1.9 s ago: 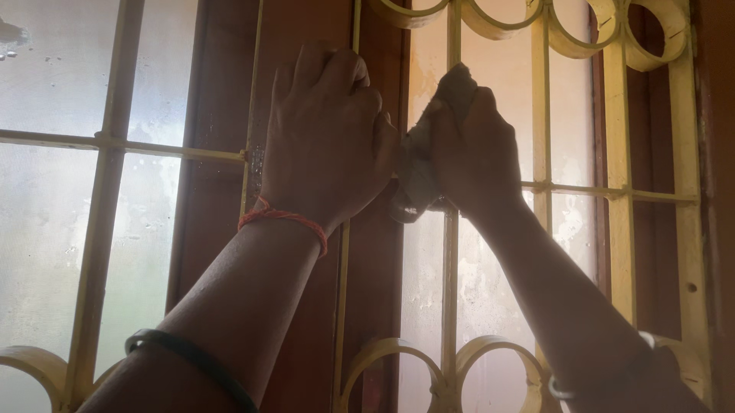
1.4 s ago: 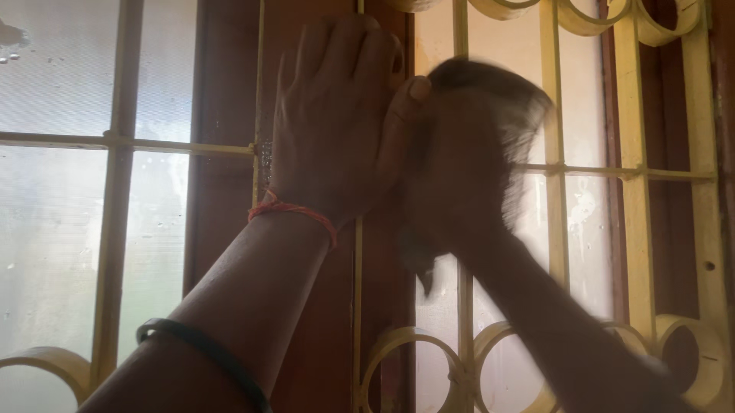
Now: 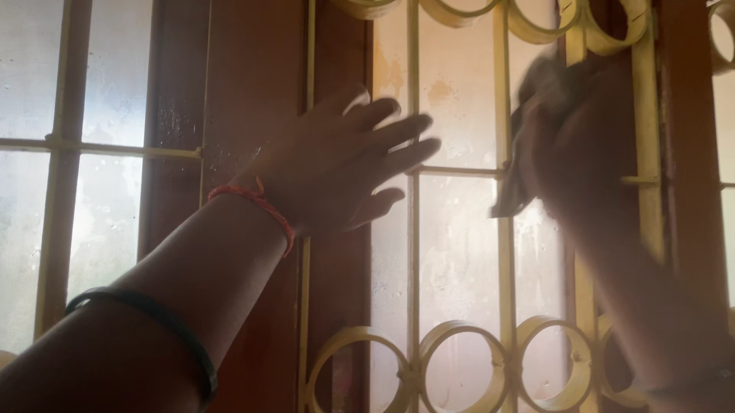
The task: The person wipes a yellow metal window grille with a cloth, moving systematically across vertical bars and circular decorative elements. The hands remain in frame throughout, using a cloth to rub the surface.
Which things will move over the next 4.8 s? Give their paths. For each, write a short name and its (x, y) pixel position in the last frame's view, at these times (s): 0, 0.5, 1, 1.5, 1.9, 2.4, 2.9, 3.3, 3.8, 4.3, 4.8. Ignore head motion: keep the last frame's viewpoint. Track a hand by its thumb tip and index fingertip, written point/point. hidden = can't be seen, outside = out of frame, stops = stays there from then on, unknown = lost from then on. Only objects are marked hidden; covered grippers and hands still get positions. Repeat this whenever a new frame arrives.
grey-brown cleaning cloth: (537, 115) (572, 180) (491, 140) (482, 117) (486, 149) (609, 141) (530, 207) (548, 172) (496, 281) (491, 288) (611, 285)
left hand: (397, 194)/(432, 137) (387, 199)/(426, 151) (392, 188)/(425, 151) (444, 143)/(433, 83) (440, 142)/(419, 109) (440, 136)/(413, 126) (486, 153)/(461, 134) (488, 169)/(469, 180) (491, 160)/(469, 175) (497, 202)/(480, 187) (517, 206)/(494, 157)
right hand: (550, 93)/(571, 72) (574, 140)/(559, 132) (471, 113)/(512, 92) (474, 53)/(516, 36) (478, 105)/(505, 102) (622, 85)/(629, 77) (520, 165)/(520, 181) (546, 210)/(543, 168) (483, 270)/(497, 248) (492, 263)/(504, 262) (628, 259)/(658, 236)

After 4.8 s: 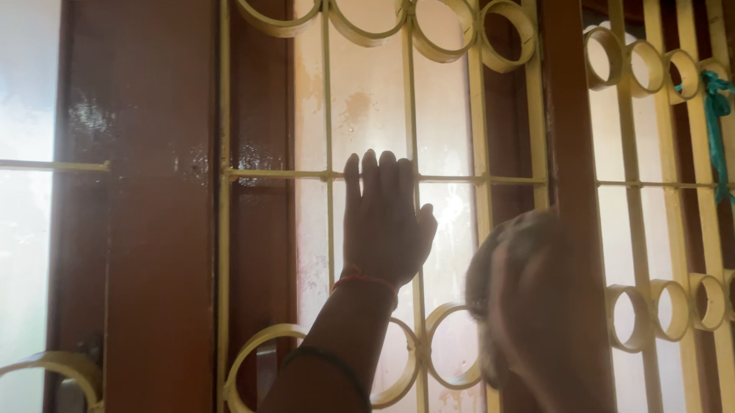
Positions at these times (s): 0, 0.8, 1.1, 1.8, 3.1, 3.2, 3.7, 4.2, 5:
grey-brown cleaning cloth: (500, 270) (490, 311) (544, 297) (529, 191) (516, 329) (515, 312) (557, 340) (530, 360) outside
left hand: (427, 205)/(404, 163) (423, 207)/(398, 171) (415, 208)/(393, 185) (431, 213)/(406, 174) (432, 296)/(406, 236) (434, 301)/(405, 245) (422, 361)/(407, 324) stops
right hand: (510, 247)/(534, 226) (488, 284)/(496, 262) (581, 241)/(578, 253) (508, 178)/(504, 173) (541, 327)/(522, 295) (532, 337)/(515, 296) (563, 357)/(554, 328) (552, 397)/(539, 365) (480, 384)/(493, 394)

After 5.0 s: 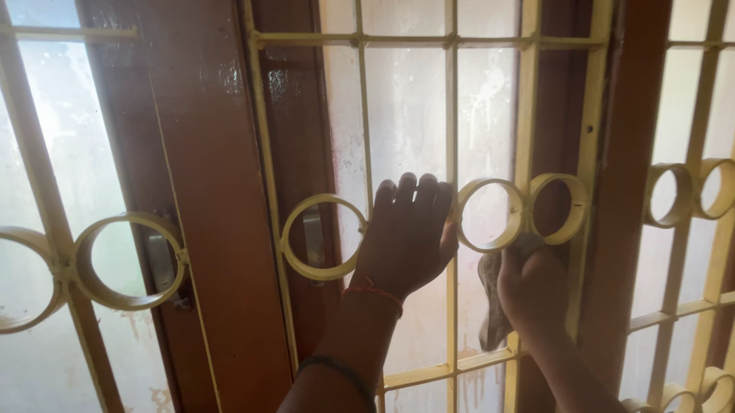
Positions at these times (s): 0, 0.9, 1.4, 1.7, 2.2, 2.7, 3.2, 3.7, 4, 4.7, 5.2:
grey-brown cleaning cloth: (496, 287) (540, 334) (543, 353) (558, 262) (549, 329) (487, 361) (483, 365) (436, 353) (473, 406) (415, 372) (379, 350)
left hand: (449, 224)/(439, 188) (451, 211)/(442, 186) (447, 224)/(440, 189) (446, 224)/(439, 186) (435, 221)/(438, 188) (434, 224)/(440, 188) (453, 235)/(441, 191) (473, 263)/(442, 207) (475, 262)/(442, 205) (478, 260)/(445, 198) (335, 259)/(354, 228)
right hand: (503, 249)/(514, 259) (550, 363)/(552, 332) (551, 362)/(537, 328) (586, 286)/(561, 251) (564, 357)/(553, 326) (485, 397)/(477, 353) (481, 335)/(480, 323) (437, 335)/(444, 326) (468, 370)/(467, 354) outside/(409, 373) (404, 314)/(403, 297)

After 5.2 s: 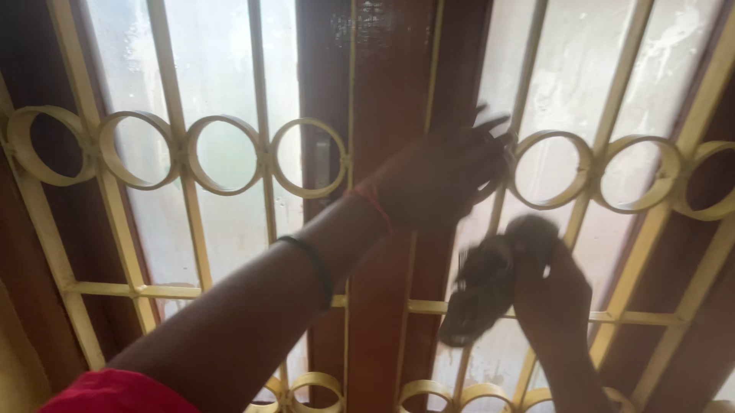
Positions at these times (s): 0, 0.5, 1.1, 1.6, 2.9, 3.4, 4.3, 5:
grey-brown cleaning cloth: (491, 275) (458, 291) (448, 306) (452, 356) outside (488, 388) (548, 394) (591, 380)
left hand: (477, 186)/(503, 160) (417, 201)/(433, 178) (416, 234)/(430, 202) (421, 333)/(418, 299) (409, 322)/(419, 290) (409, 332)/(423, 297) (411, 332)/(425, 294) (414, 335)/(426, 296)
right hand: (525, 249)/(524, 236) (468, 269)/(460, 276) (436, 336)/(447, 297) (460, 339)/(468, 332) outside outside/(493, 381) outside/(552, 378) (604, 357)/(615, 356)

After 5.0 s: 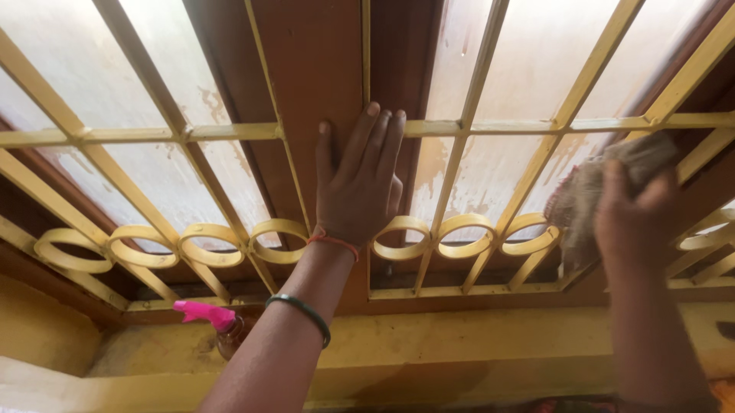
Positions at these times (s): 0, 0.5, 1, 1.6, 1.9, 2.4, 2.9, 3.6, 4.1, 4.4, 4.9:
grey-brown cleaning cloth: (591, 201) (581, 233) (614, 221) (682, 171) (627, 223) (546, 249) (552, 274) (519, 246) (444, 276) (460, 252) (437, 303)
left hand: (381, 167)/(395, 113) (381, 166)/(394, 113) (381, 165)/(395, 112) (398, 178)/(397, 118) (438, 239)/(456, 187) (435, 270)/(452, 212) (433, 279)/(452, 213) (423, 282)/(453, 214) (422, 285)/(451, 215) (413, 274)/(451, 214) (428, 260)/(450, 224)
right hand: (616, 175)/(629, 173) (576, 216)/(596, 215) (610, 237)/(623, 214) (696, 201)/(682, 184) (616, 237)/(628, 212) (566, 236)/(566, 224) (562, 263)/(565, 248) (519, 270)/(519, 244) (448, 278)/(452, 248) (465, 277)/(465, 251) (430, 294)/(433, 263)

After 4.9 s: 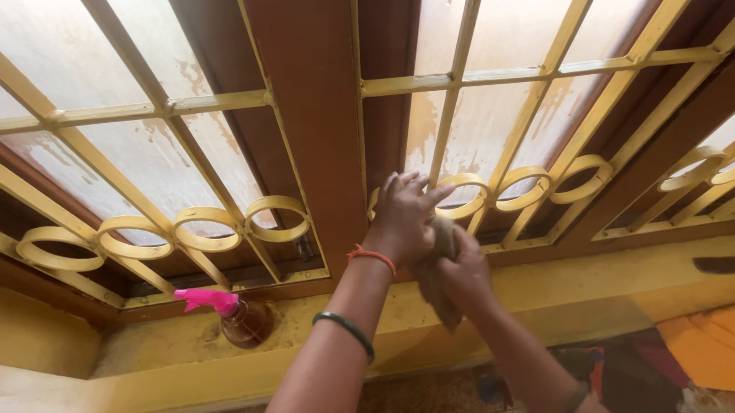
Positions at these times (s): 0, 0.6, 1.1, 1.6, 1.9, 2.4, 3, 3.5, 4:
grey-brown cleaning cloth: (440, 264) (378, 289) (408, 289) (470, 240) (556, 184) outside hidden hidden hidden
left hand: (428, 223)/(447, 185) (424, 203)/(420, 177) (421, 202)/(419, 176) (455, 189)/(428, 186) (491, 179)/(460, 153) outside unknown
right hand: (433, 256)/(432, 227) (357, 247)/(364, 230) (393, 254)/(395, 232) (486, 202)/(472, 197) (593, 142)/(567, 137) outside unknown

